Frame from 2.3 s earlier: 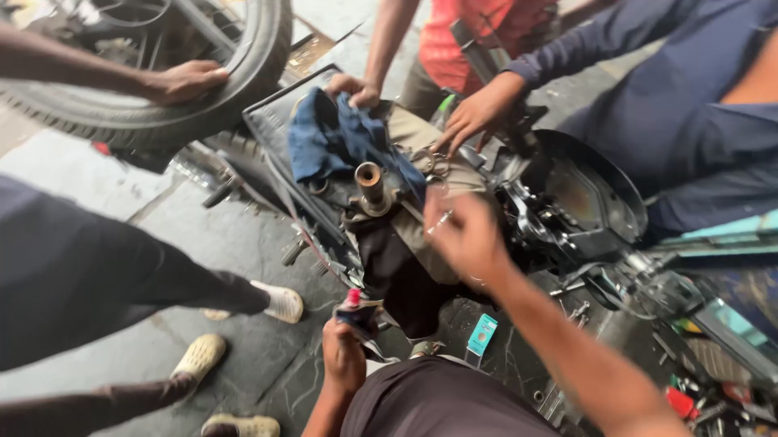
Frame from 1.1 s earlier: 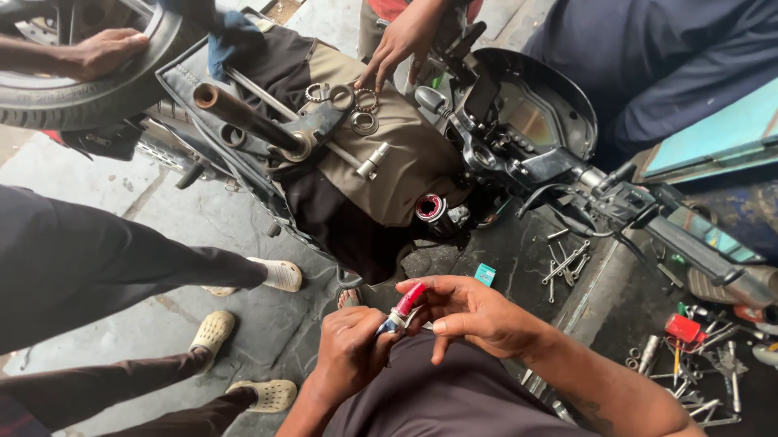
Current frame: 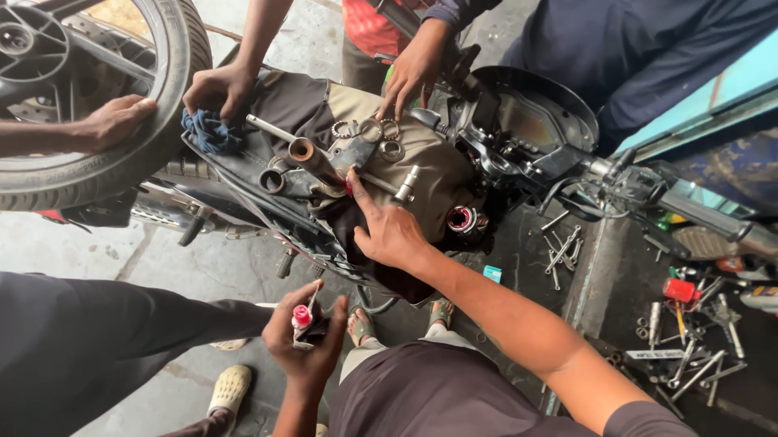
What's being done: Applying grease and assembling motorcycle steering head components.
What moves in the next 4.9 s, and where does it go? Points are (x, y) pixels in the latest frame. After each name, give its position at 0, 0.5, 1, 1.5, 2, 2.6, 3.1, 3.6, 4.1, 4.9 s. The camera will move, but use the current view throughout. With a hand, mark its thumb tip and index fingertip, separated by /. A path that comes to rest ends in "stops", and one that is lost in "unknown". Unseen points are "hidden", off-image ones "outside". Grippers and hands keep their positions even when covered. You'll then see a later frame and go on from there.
grease tube with red nozzle: (305, 325) (297, 240) (319, 199) (313, 119) (310, 145) (236, 131) (280, 104) (305, 122) (335, 146) (302, 105)
steering stem with grey triple clamp: (331, 178) (332, 180) (344, 183) (357, 176) (359, 193) (340, 187) (326, 176) (341, 179) (341, 179) (370, 175)
left hand: (346, 301)/(318, 281) (290, 206)/(277, 192) (290, 186)/(325, 161) (322, 101)/(336, 91) (310, 147)/(315, 118) (267, 113)/(244, 106) (283, 112)/(274, 85) (320, 102)/(306, 86) (312, 158)/(358, 93) (341, 100)/(309, 82)
right hand: (360, 231)/(362, 164) (411, 250)/(412, 217) (454, 275)/(456, 241) (448, 267)/(451, 233) (396, 204)/(375, 173) (390, 187)/(363, 169) (363, 197)/(332, 164) (427, 201)/(414, 181) (444, 241)/(434, 216) (402, 172)/(376, 156)

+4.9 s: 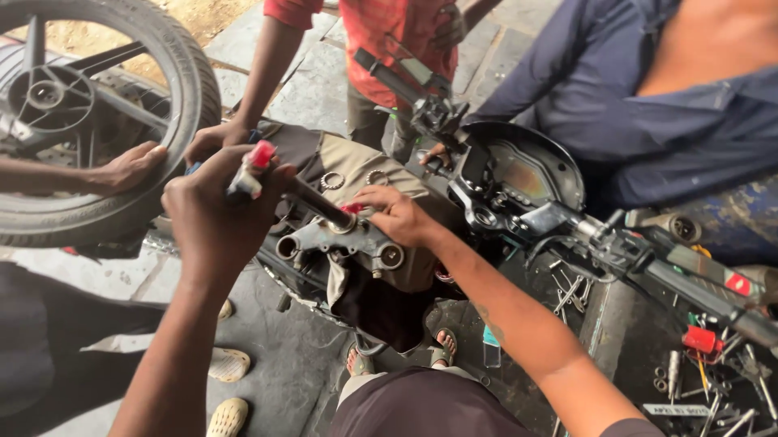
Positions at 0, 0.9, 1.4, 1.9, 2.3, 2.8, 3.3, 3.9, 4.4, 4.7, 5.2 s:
grease tube with red nozzle: (249, 174) (244, 169) (248, 169) (252, 171) (252, 167) (253, 166) (272, 146) (276, 151) (278, 193) (283, 178) (247, 138)
steering stem with grey triple clamp: (342, 223) (336, 226) (328, 226) (324, 228) (323, 229) (307, 224) (303, 223) (339, 224) (338, 225) (314, 230) (320, 237)
left hand: (287, 168)/(257, 152) (285, 164)/(257, 151) (285, 166)/(256, 150) (285, 169)/(258, 151) (288, 168)/(258, 150) (283, 157)/(260, 147) (295, 150)/(268, 141) (305, 157)/(281, 135) (273, 193)/(279, 162) (282, 183)/(275, 160) (272, 149)/(232, 152)
right hand: (375, 219)/(349, 204) (378, 219)/(358, 209) (372, 221)/(351, 209) (377, 209)/(351, 195) (374, 217)/(348, 204) (356, 246)/(351, 213) (332, 258)/(361, 214) (384, 268)/(421, 225) (405, 218)/(416, 156) (389, 222)/(401, 187) (353, 265)/(351, 220)

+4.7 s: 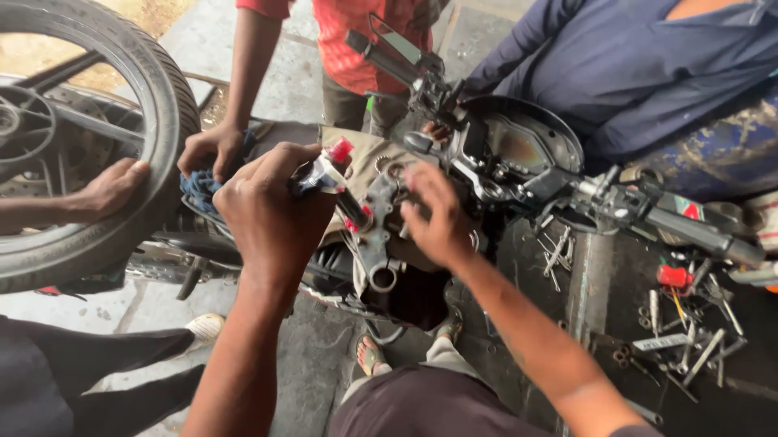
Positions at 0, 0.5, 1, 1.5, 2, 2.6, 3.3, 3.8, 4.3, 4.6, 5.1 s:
grease tube with red nozzle: (323, 172) (271, 139) (273, 134) (266, 136) (309, 146) (338, 215) (344, 231) (244, 252) (323, 292) (322, 292) (330, 289)
steering stem with grey triple clamp: (361, 220) (356, 229) (373, 231) (372, 232) (379, 235) (354, 253) (386, 244) (353, 242) (347, 240) (342, 244) (336, 245)
left hand: (322, 177)/(316, 155) (297, 147)/(257, 156) (300, 144)/(270, 149) (296, 146)/(268, 147) (317, 158)/(287, 154) (331, 232)/(307, 202) (356, 249)/(350, 195) (295, 223)/(288, 216) (354, 260)/(319, 244) stops
right hand: (407, 208)/(415, 172) (382, 255)/(370, 211) (375, 270)/(385, 210) (397, 277)/(393, 233) (440, 213)/(469, 180) (357, 126)/(360, 98) (414, 266)/(442, 216) (439, 249)/(423, 227) (399, 251)/(380, 223) (401, 242)/(379, 220) (388, 251)/(376, 226)

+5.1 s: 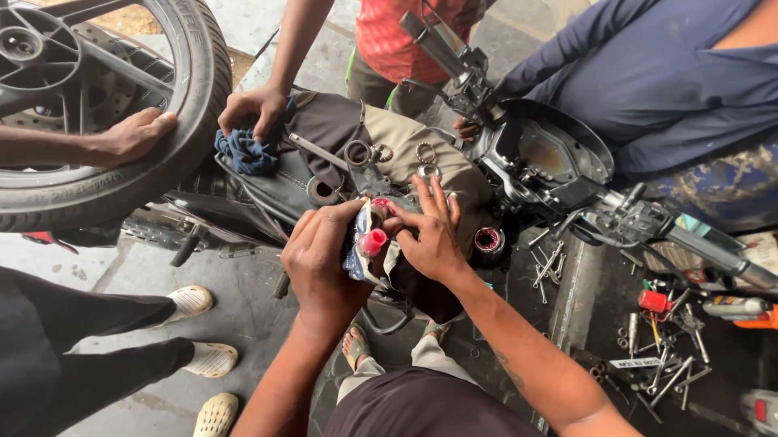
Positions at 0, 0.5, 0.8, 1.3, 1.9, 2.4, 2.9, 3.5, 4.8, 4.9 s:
grease tube with red nozzle: (367, 250) (360, 242) (362, 237) (356, 227) (356, 217) (354, 218) (359, 213) (374, 189) stops
steering stem with grey triple clamp: (379, 206) (368, 202) (375, 207) (382, 205) (380, 199) (385, 199) (396, 203) (406, 202) stops
left hand: (392, 224)/(361, 202) (377, 220)/(351, 202) (378, 228)/(354, 202) (383, 211)/(352, 196) (373, 205)/(351, 186) (387, 203)/(349, 188) (393, 197)/(356, 184) (403, 180)/(369, 168) stops
right hand: (399, 232)/(390, 206) (383, 231)/(382, 196) (388, 230)/(396, 197) (383, 250)/(382, 228) (382, 248)/(384, 220) (429, 222)/(432, 192) (378, 255)/(383, 208) (358, 278)/(392, 223) (352, 272)/(386, 221) (351, 272)/(384, 223)

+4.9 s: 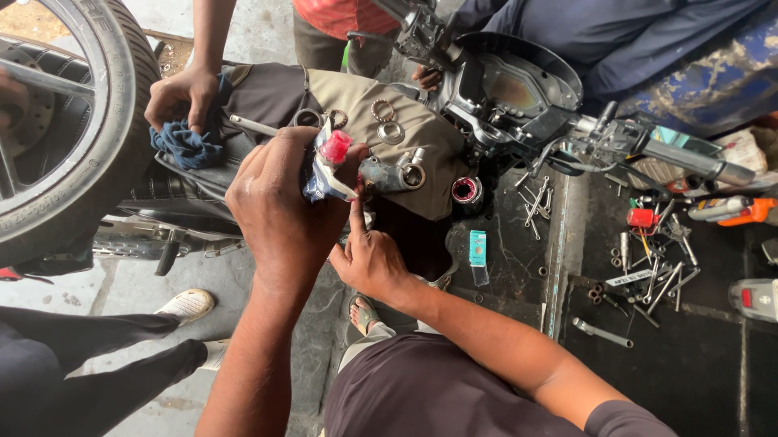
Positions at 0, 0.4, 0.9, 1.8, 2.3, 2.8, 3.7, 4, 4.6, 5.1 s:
grease tube with red nozzle: (329, 165) (330, 171) (321, 184) (310, 203) (308, 210) (300, 218) (290, 214) (278, 235) (275, 320) (269, 340)
steering stem with grey triple clamp: (371, 172) (370, 174) (363, 169) (356, 159) (349, 156) (360, 159) (377, 175) (378, 187) (377, 206) (326, 229)
caged ball bearing ring: (337, 119) (337, 119) (337, 119) (337, 119) (337, 119) (337, 119) (337, 119) (337, 119) (330, 143) (330, 240)
left hand: (365, 152)/(318, 143) (361, 157)/(317, 143) (361, 165)/(317, 153) (351, 174)/(311, 166) (352, 180)/(308, 171) (347, 184)/(308, 171) (338, 181)/(308, 167) (340, 195)/(305, 176) (312, 256)/(271, 253) (290, 283)/(270, 286)
right hand: (336, 249)/(361, 192) (355, 237)/(384, 174) (365, 222)/(376, 157) (368, 219)/(367, 155) (380, 212)/(381, 144) (368, 220)/(345, 160) (351, 248)/(363, 182) (400, 136)/(413, 89) (338, 152)/(307, 112) (347, 213)/(293, 166)

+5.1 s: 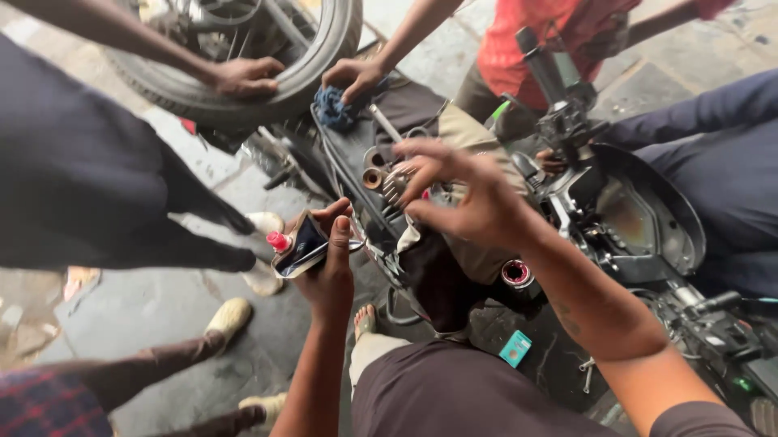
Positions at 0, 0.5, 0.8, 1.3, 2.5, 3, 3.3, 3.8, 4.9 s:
grease tube with red nozzle: (299, 246) (333, 199) (350, 206) (428, 172) (478, 149) (559, 95) (571, 81) (574, 78) (561, 95)
steering stem with grey triple clamp: (395, 194) (393, 187) (399, 185) (421, 204) (382, 154) (431, 197) (418, 208) (413, 209) (428, 198)
caged ball bearing ring: (397, 186) (378, 172) (412, 187) hidden hidden hidden hidden hidden hidden
left hand: (342, 220)/(328, 213) (380, 196)/(375, 187) (395, 193)/(381, 164) (457, 173)/(435, 143) (483, 161)/(478, 124) (553, 122)/(541, 80) (550, 111)/(534, 80) (549, 112)/(534, 78) (548, 127)/(540, 86)
right hand: (416, 198)/(409, 135) (394, 205)/(378, 142) (417, 214)/(414, 145) (443, 218)/(444, 188) (440, 217)/(449, 194) (447, 229)/(441, 197) (457, 228)/(450, 204) (456, 225)/(451, 206) (467, 241)/(452, 205)

